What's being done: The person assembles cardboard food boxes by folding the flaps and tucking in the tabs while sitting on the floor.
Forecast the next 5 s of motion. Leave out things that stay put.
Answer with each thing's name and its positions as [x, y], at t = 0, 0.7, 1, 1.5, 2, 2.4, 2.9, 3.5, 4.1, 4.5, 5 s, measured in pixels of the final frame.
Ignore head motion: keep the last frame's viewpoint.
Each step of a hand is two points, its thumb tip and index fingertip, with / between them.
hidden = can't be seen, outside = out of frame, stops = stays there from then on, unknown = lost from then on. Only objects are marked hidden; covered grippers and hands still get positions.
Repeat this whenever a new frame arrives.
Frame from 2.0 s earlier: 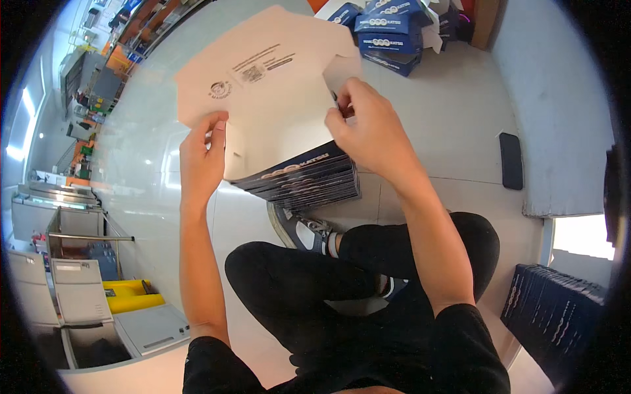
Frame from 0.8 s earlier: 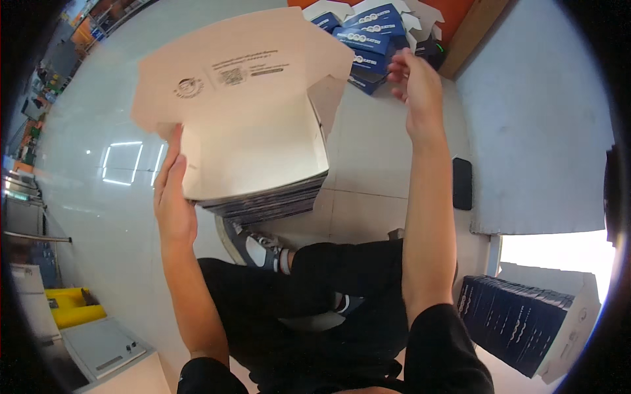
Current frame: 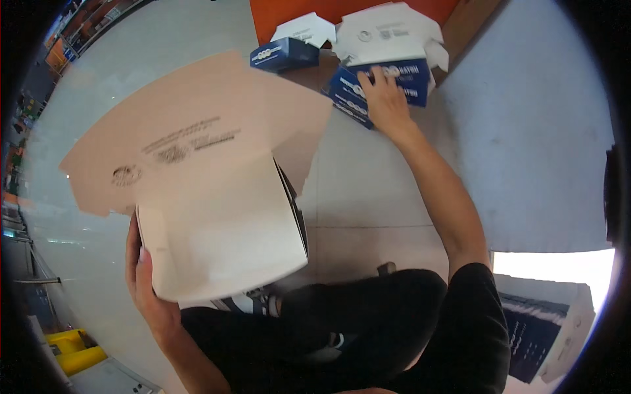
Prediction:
tall stack of nested navy food boxes: [219, 222] [234, 212] [246, 217] [252, 248] [243, 265] [240, 262] [254, 259] [260, 263] stops
navy cardboard food box 1: [389, 64] [486, 180] [555, 173] [191, 221] [180, 209] [185, 201] [193, 198] [183, 164] [189, 174] [194, 177] [185, 202]
navy cardboard food box 2: [370, 87] [451, 178] [457, 224] stops
navy cardboard food box 3: [350, 94] [427, 173] [410, 195] hidden hidden hidden hidden hidden hidden hidden hidden
navy cardboard food box 4: [350, 106] [406, 148] [414, 138] stops
navy cardboard food box 5: [350, 116] [406, 107] stops
left hand: [143, 245]/[139, 213] [147, 230]/[151, 197] [158, 223]/[157, 187] [157, 227]/[158, 188] [154, 269]/[149, 215] [164, 260]/[148, 224] [194, 271]/[174, 266] [266, 223]/[280, 183] [274, 227]/[282, 208] [273, 230]/[280, 210] [223, 154]/[237, 143]
right hand: [370, 95]/[363, 79] [469, 174]/[476, 161] [525, 170]/[530, 153] [250, 275]/[179, 263] [237, 276]/[156, 261] [233, 260]/[168, 253] [296, 144]/[295, 126] [276, 172]/[269, 144] [278, 183]/[270, 149] [278, 191]/[263, 153] [270, 167]/[273, 150]

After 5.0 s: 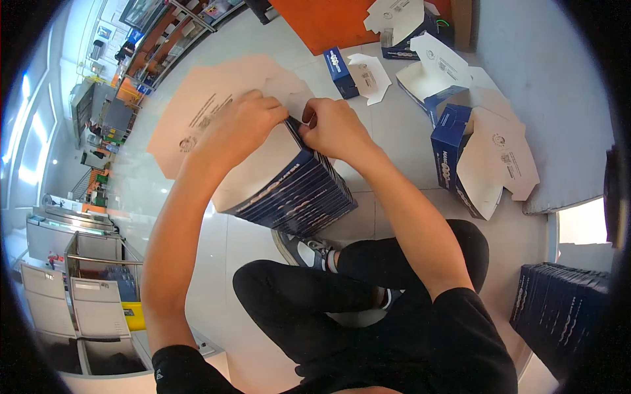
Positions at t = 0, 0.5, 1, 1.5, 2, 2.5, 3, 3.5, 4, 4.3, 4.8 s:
tall stack of nested navy food boxes: [301, 199] [301, 199] [301, 199] [301, 199] [301, 194] [274, 203] [225, 224] [286, 160] [295, 188] [293, 191] [304, 189]
navy cardboard food box 1: [251, 158] [255, 158] [258, 158] [263, 147] [274, 144] [182, 101] [233, 128] [278, 152] [281, 136] stops
navy cardboard food box 2: [473, 160] [473, 160] [473, 160] [473, 160] [473, 160] [473, 160] [473, 160] [473, 160] [473, 160] [460, 168] [476, 148]
left hand: [269, 122]/[278, 116] [272, 122]/[277, 120] [283, 126]/[292, 115] [228, 169]/[227, 155] [217, 177]/[251, 172] unknown
right hand: [305, 130]/[309, 120] [301, 121]/[306, 120] [299, 116]/[306, 119] [296, 118]/[312, 119] [316, 125]/[331, 141] [293, 73]/[287, 87] [223, 84]/[229, 103] [312, 121]/[306, 144] [351, 133]/[356, 145] [427, 121]/[448, 108] [462, 115]/[481, 101]

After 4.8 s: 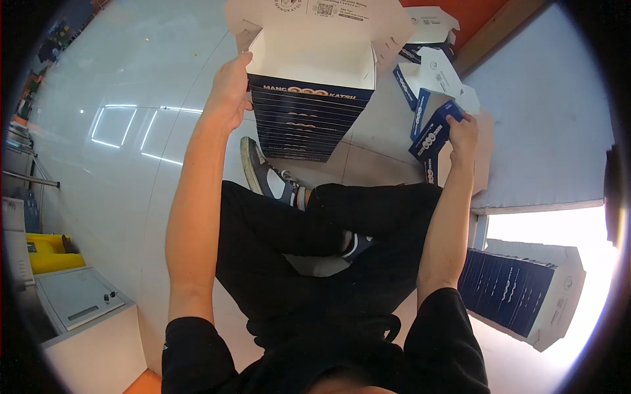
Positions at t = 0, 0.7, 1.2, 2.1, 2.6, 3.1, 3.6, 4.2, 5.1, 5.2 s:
navy cardboard food box 1: [314, 57] [273, 21] hidden hidden hidden hidden hidden hidden hidden hidden
navy cardboard food box 2: [449, 143] [382, 44] [341, 28] [325, 33] [320, 23] [320, 31] [318, 30] [323, 35] [324, 44] [324, 44]
left hand: [249, 53]/[260, 62] [233, 16]/[256, 23] [267, 29]/[268, 17] [290, 40]/[289, 8] [356, 68]/[371, 53] [352, 81]/[364, 72] [340, 81]/[355, 76] [343, 99]/[351, 95] [344, 52]/[353, 52] [344, 51]/[354, 52]
right hand: [446, 116]/[462, 115] [308, 80]/[319, 45] [377, 82]/[408, 40] [349, 88]/[375, 41] [340, 91]/[359, 63] [345, 100]/[362, 85] [344, 103]/[361, 88] [349, 110]/[362, 93] [367, 80]/[367, 68] [364, 79]/[366, 69]

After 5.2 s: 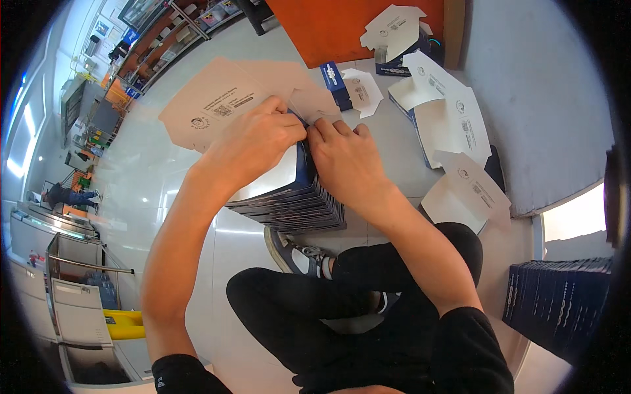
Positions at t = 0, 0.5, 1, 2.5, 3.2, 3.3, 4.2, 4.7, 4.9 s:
navy cardboard food box 3: [462, 195] [462, 195] [462, 195] [547, 186] [253, 127] [249, 133] [228, 145] [236, 134] [242, 136]
left hand: [284, 142]/[294, 137] [295, 146]/[304, 142] [227, 159]/[220, 146] [189, 216]/[185, 195] [218, 167]/[217, 148] [218, 172]/[217, 152] [264, 182]/[263, 151] [260, 171]/[283, 145] [270, 177]/[291, 153]
right hand: [324, 151]/[321, 141] [321, 151]/[322, 126] [309, 138]/[309, 123] [566, 232]/[567, 221] [298, 148]/[300, 126] [298, 153]/[301, 133] [286, 182]/[275, 150] [302, 188]/[308, 147] [310, 181]/[317, 155]

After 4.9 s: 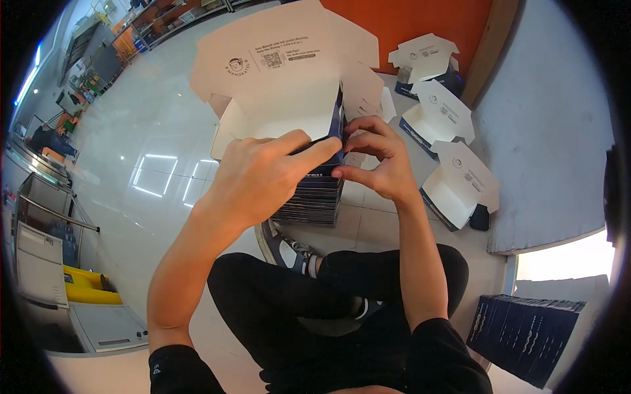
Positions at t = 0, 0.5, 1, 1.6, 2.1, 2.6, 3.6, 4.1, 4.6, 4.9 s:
navy cardboard food box 3: [281, 113] [283, 120] [298, 124] [286, 128] [289, 132] [294, 131] [289, 126] stops
navy cardboard food box 4: [456, 189] [456, 189] [456, 189] [456, 189] [456, 189] [456, 189] [448, 192] [478, 185] [496, 123] [539, 77]
left hand: [302, 162]/[333, 144] [300, 168]/[329, 150] [312, 135]/[340, 123] [310, 126]/[323, 122] [313, 134]/[326, 132] [323, 131]/[329, 134] [239, 118]/[249, 104] [239, 120]/[255, 100] [227, 137]/[236, 114] [234, 141]/[243, 116]
right hand: [333, 176]/[344, 153] [338, 184]/[344, 164] [346, 183]/[348, 167] [351, 157]/[341, 153] [355, 150]/[349, 148] [353, 162]/[345, 143] [442, 182]/[448, 163] [471, 216]/[470, 217] [546, 206]/[527, 177] [561, 184]/[565, 159]

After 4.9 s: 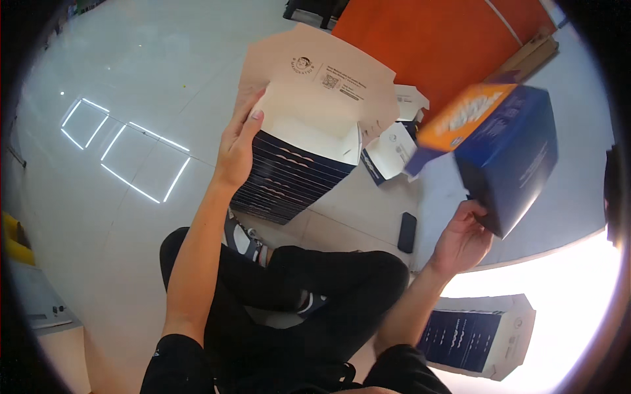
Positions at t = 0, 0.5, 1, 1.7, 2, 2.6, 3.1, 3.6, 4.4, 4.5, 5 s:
navy cardboard food box 4: [498, 153] [385, 91] [309, 101] [338, 90] [333, 97] [342, 108] [333, 113] [333, 116] [328, 122] [328, 122] [321, 122]
left hand: [257, 108]/[265, 89] [255, 108]/[264, 90] [250, 113]/[259, 94] [346, 137]/[368, 125] [338, 147]/[353, 137] [340, 146]/[357, 141] [339, 120]/[348, 121] [338, 129]/[345, 130] [263, 91]/[273, 86] [262, 85]/[276, 82] [237, 102]/[261, 99]
right hand: [497, 215]/[505, 200] [421, 162]/[422, 146] [348, 143]/[342, 125] [327, 153]/[366, 118] [327, 165]/[342, 149] [340, 182]/[347, 163] [350, 164]/[345, 152] [356, 163]/[359, 144] [401, 134]/[402, 126] [396, 150]/[403, 144] [412, 174]/[410, 176]

